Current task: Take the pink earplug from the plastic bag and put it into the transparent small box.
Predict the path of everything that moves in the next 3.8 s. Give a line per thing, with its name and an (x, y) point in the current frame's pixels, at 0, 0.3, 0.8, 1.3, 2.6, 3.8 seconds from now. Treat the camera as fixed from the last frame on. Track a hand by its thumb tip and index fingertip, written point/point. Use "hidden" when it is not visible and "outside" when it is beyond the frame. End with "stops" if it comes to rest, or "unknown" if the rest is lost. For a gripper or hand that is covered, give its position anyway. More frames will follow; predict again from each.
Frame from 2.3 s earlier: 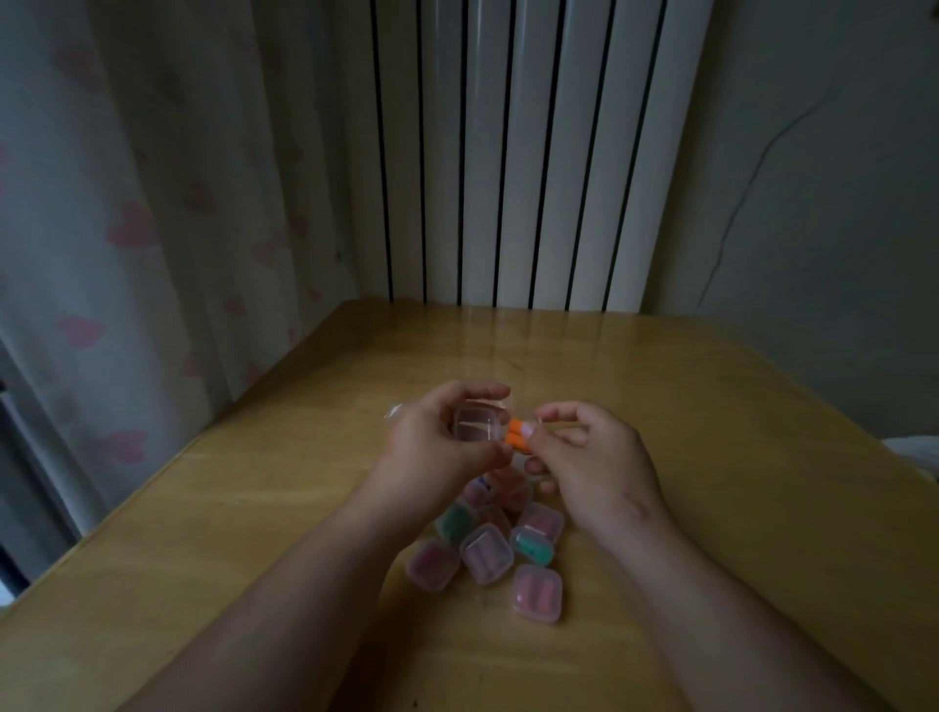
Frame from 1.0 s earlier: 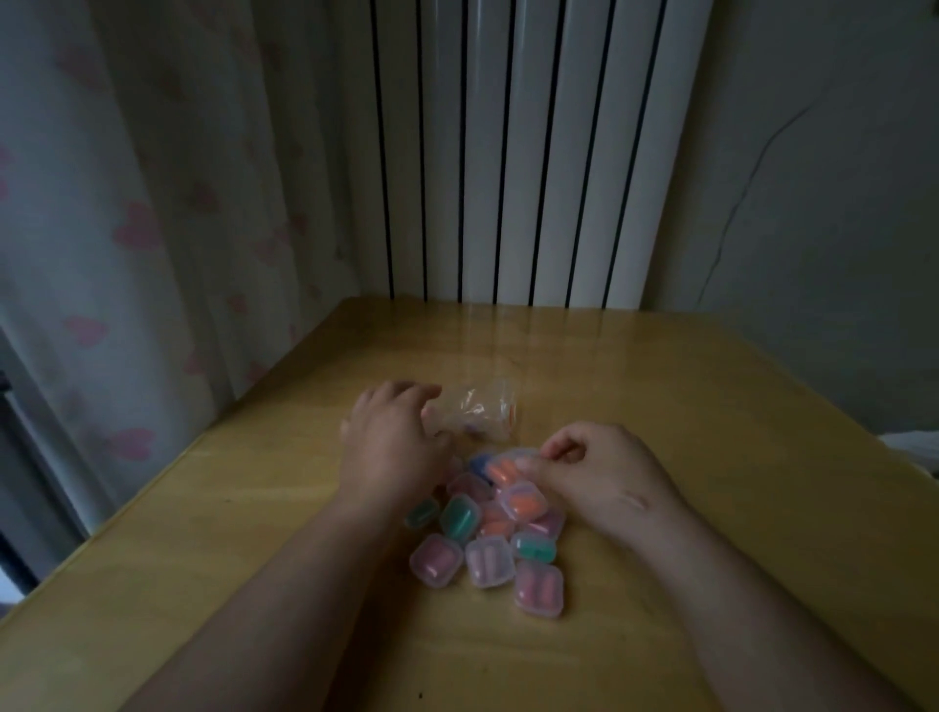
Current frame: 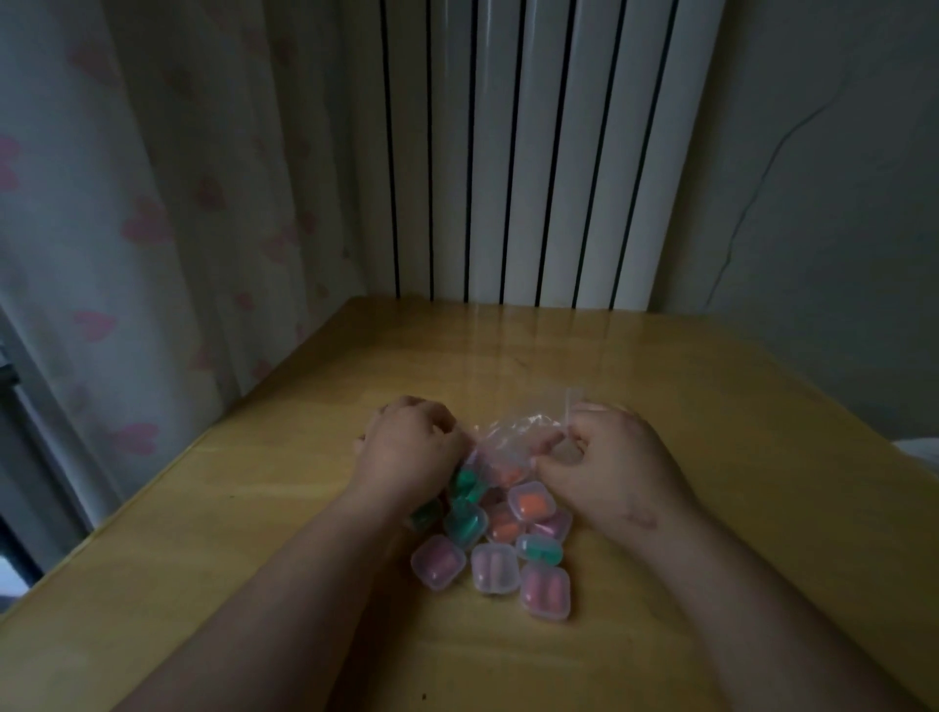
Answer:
clear plastic bag: (516, 437) (511, 409) (527, 427) (526, 430) (524, 424) (506, 417)
pink earplugs: hidden (470, 387) (495, 406) (503, 416) (514, 416) (549, 418)
purple earplugs: hidden (460, 430) (481, 441) (488, 447) hidden hidden
left hand: (466, 420)/(457, 437) (448, 371)/(452, 385) (487, 424)/(495, 385) (485, 430)/(492, 406) (495, 414)/(496, 414) (459, 400)/(458, 364)
right hand: (534, 450)/(545, 456) (556, 439)/(528, 438) (551, 392)/(517, 396) (514, 432)/(505, 406) (505, 423)/(520, 411) (524, 427)/(524, 404)

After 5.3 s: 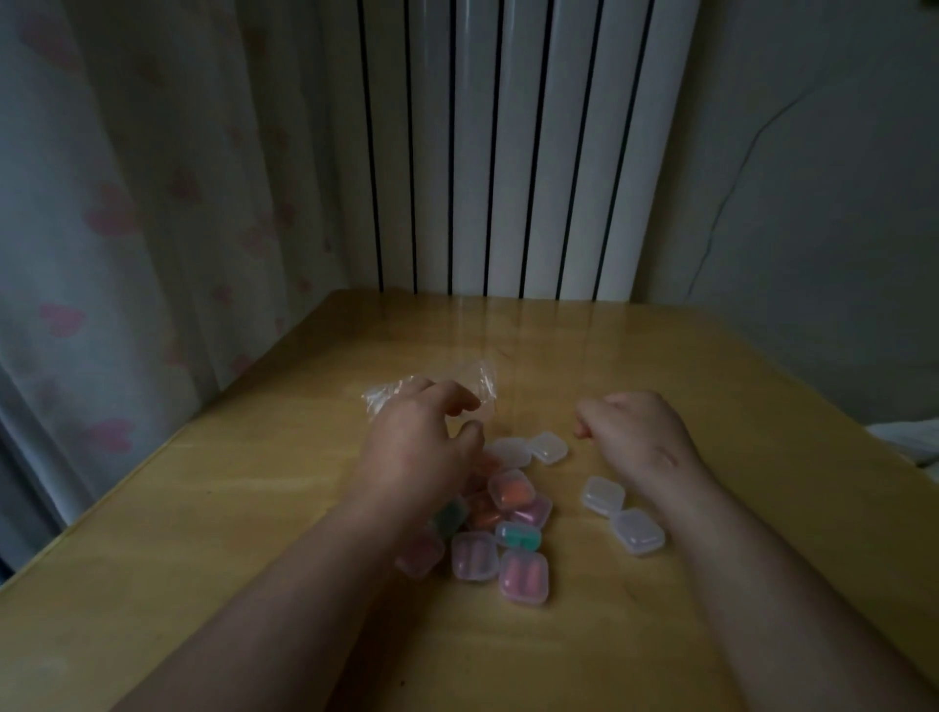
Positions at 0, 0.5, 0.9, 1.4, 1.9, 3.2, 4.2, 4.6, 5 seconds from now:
pink earplugs: (581, 429) (565, 422) (549, 415) (567, 421) (556, 423) hidden hidden (572, 431) (540, 403)
small transparent box: (603, 495) (558, 453) (516, 413) (495, 400) (496, 403) (479, 408) (472, 405) (480, 409) (465, 401)
left hand: (474, 411)/(476, 392) (479, 410)/(481, 396) (491, 403)/(480, 393) (471, 400)/(475, 358) (499, 411)/(498, 380) (499, 429)/(477, 395) (443, 387)/(473, 362) (489, 430)/(495, 384) (478, 417)/(480, 371)
right hand: (577, 411)/(579, 441) (555, 489)/(599, 471) (480, 434)/(491, 370) (506, 414)/(509, 408) (500, 415)/(505, 406) (517, 400)/(502, 410) (506, 410)/(497, 414) (558, 410)/(516, 404) (528, 394)/(551, 385)

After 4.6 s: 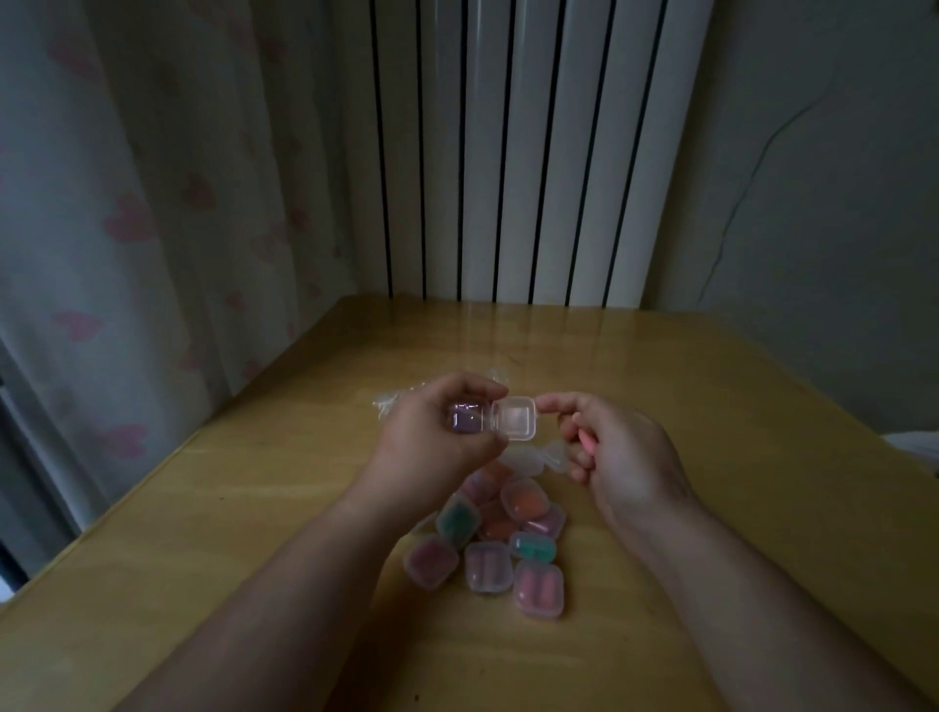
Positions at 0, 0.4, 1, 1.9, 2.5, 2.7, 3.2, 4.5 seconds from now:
clear plastic bag: (418, 392) (418, 392) (418, 392) (418, 392) (418, 392) (418, 392) (418, 392) (511, 440)
pink earplugs: (587, 440) (555, 412) (513, 419) (511, 427) (526, 424) (529, 421) (533, 413) (487, 496)
small transparent box: (494, 418) (479, 410) (481, 415) (480, 420) (500, 415) (518, 410) (533, 411) (487, 496)
left hand: (503, 439)/(509, 393) (492, 425)/(494, 380) (512, 435)/(504, 389) (510, 435)/(505, 405) (487, 387)/(496, 383) (489, 410)/(510, 391) (470, 402)/(481, 379) (448, 369)/(447, 374)
right hand: (572, 419)/(530, 413) (543, 403)/(566, 394) (510, 423)/(522, 418) (505, 417)/(514, 415) (524, 412)/(550, 412) (528, 410)/(546, 411) (535, 401)/(544, 395) (544, 417)/(558, 397)

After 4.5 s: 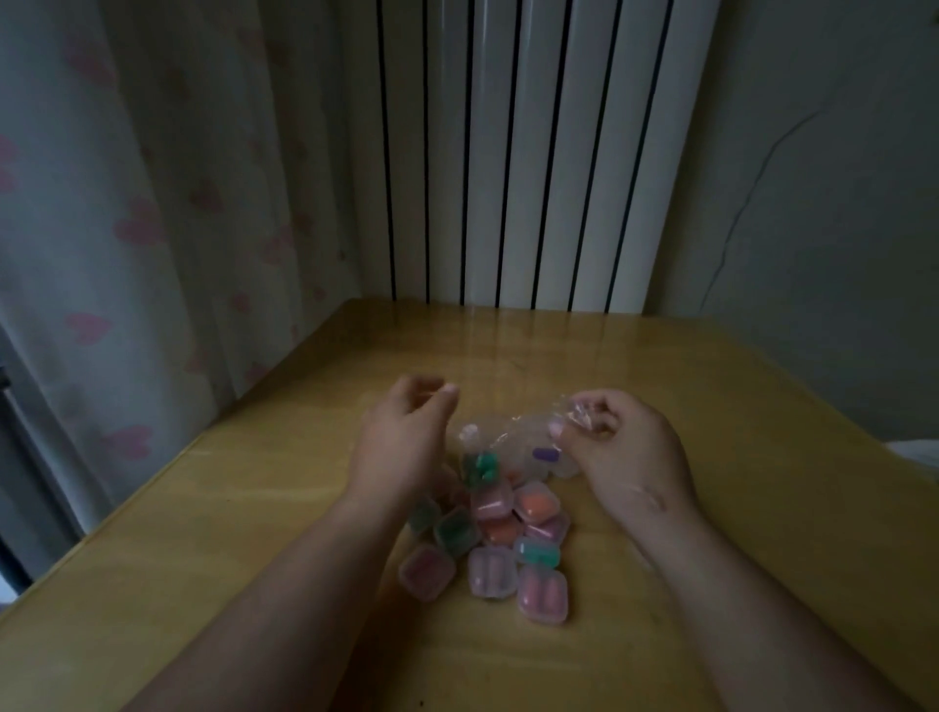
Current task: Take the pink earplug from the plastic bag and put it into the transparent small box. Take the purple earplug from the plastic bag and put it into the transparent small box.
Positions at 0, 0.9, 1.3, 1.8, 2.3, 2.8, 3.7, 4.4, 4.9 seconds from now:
clear plastic bag: (516, 445) (511, 387) (521, 414) (515, 425) (512, 431) (512, 424) (517, 425) (468, 386) (464, 415)
purple earplugs: (546, 455) (513, 400) (490, 421) (528, 462) (509, 479) (522, 450) (528, 437) (559, 408) (551, 416)
left hand: (453, 374)/(452, 378) (443, 412)/(458, 385) (483, 438)/(491, 401) (486, 445)/(490, 416) (494, 422)/(494, 415) (492, 411)/(495, 414) (507, 429)/(501, 414) (410, 373)/(412, 385) (433, 407)/(372, 382)
right hand: (549, 422)/(562, 403) (582, 415)/(541, 385) (561, 400)/(533, 396) (543, 451)/(523, 460) (508, 468)/(507, 458) (522, 443)/(516, 442) (522, 435)/(498, 429) (551, 414)/(564, 415) (549, 426)/(537, 390)

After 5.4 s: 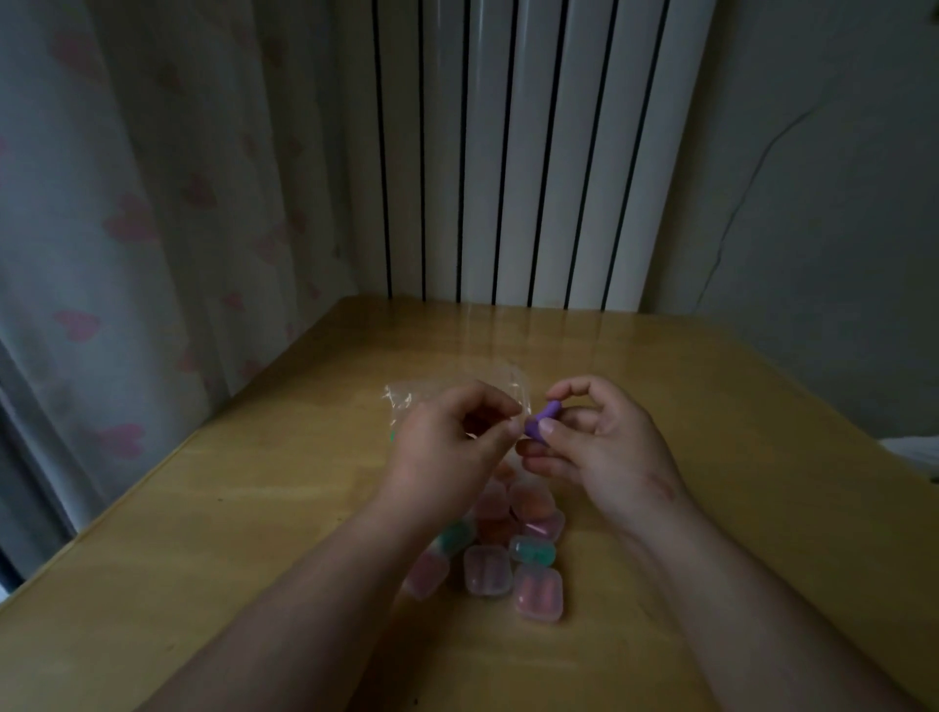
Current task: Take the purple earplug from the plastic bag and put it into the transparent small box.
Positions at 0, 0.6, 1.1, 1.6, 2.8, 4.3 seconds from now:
purple earplugs: (541, 420) (531, 438) (529, 426) (541, 424) (595, 423) (547, 446)
small transparent box: (641, 553) (641, 553) (641, 553) (641, 553) hidden (507, 427)
left hand: (516, 421)/(521, 416) (516, 427)/(515, 434) (514, 425)/(514, 431) (521, 420)/(522, 425) (637, 546)/(650, 518) (513, 444)/(529, 394)
right hand: (538, 423)/(544, 400) (549, 421)/(557, 417) (534, 418)/(540, 415) (546, 429)/(551, 420) (602, 426)/(603, 419) (559, 438)/(543, 438)

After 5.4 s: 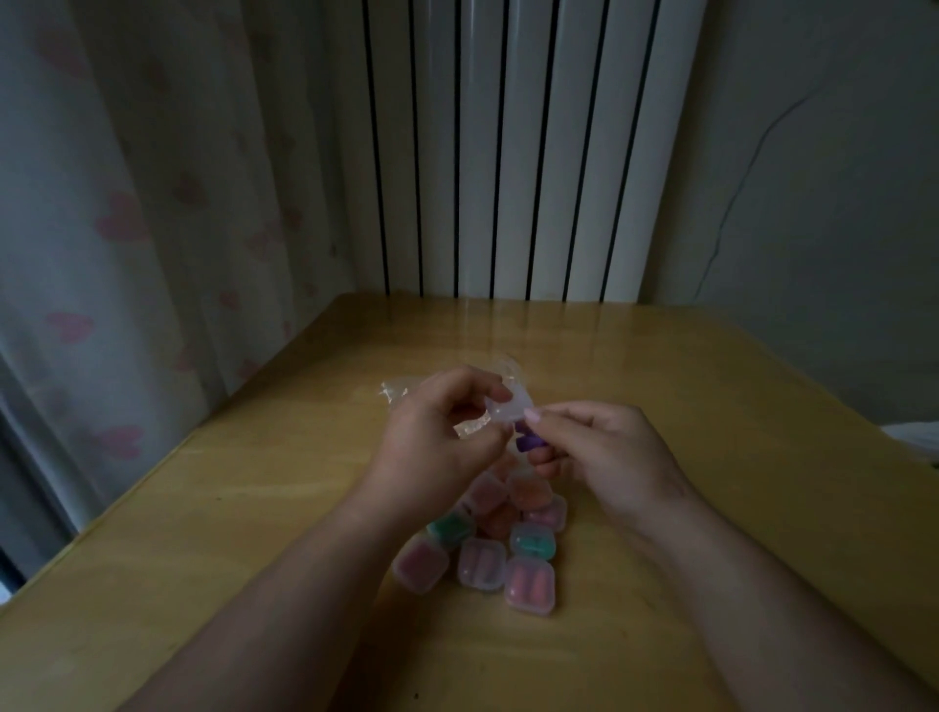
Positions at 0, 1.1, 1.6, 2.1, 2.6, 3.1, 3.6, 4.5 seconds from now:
purple earplugs: (530, 436) (549, 417) (516, 418) (519, 426) (529, 418) (515, 406) (551, 442) hidden
small transparent box: (508, 402) (497, 418) (492, 422) (495, 424) (504, 414) (515, 407) (553, 442) hidden
left hand: (518, 425)/(518, 392) (510, 434)/(519, 393) (516, 445)/(516, 400) (517, 452)/(518, 401) (475, 394)/(488, 378) (500, 413)/(515, 372) (468, 403)/(478, 375) (413, 444)/(425, 380)
right hand: (526, 413)/(514, 423) (555, 405)/(544, 401) (519, 417)/(527, 415) (526, 412)/(525, 403) (532, 406)/(535, 406) (563, 373)/(526, 397) (551, 429)/(554, 428) (512, 442)/(496, 415)

